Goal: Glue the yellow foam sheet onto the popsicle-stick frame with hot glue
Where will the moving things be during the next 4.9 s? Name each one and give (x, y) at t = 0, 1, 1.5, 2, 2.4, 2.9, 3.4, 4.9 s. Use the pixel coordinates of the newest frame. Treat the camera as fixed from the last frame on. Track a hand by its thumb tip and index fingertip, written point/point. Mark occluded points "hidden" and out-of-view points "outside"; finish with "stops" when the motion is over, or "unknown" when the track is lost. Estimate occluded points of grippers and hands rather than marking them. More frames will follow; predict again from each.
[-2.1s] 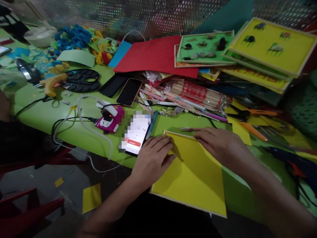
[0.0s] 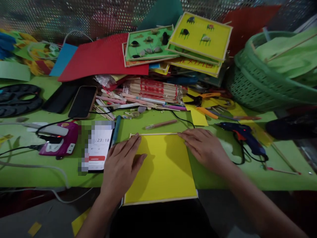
left hand: (143, 154)/(143, 137) (143, 155)/(143, 138) (144, 154)/(143, 138) (145, 152)/(144, 137) (146, 151)/(145, 136) (148, 150)/(148, 135) (136, 149)/(137, 133) (134, 147)/(135, 144)
right hand: (188, 142)/(178, 135) (186, 144)/(179, 135) (181, 147)/(176, 136) (176, 149)/(172, 135) (192, 138)/(186, 129) (183, 143)/(176, 135) (183, 145)/(177, 133) (178, 147)/(173, 136)

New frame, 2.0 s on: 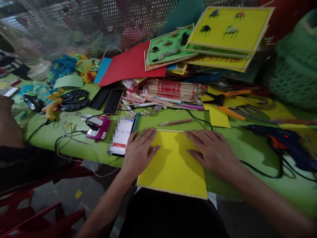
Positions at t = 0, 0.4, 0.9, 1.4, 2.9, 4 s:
yellow foam sheet with stick border: (172, 163) (172, 163) (172, 163) (172, 163) (172, 163) (178, 157)
thin wooden stick: (170, 130) (170, 130) (170, 130) (170, 130) (170, 130) (160, 130)
left hand: (158, 144)/(158, 132) (158, 144)/(159, 130) (161, 144)/(162, 131) (150, 140)/(152, 127) (148, 139)/(150, 138) (144, 147)/(147, 143)
right hand: (189, 147)/(185, 133) (207, 137)/(202, 127) (197, 142)/(191, 133) (197, 143)/(192, 131) (192, 145)/(187, 134) (195, 150)/(191, 141)

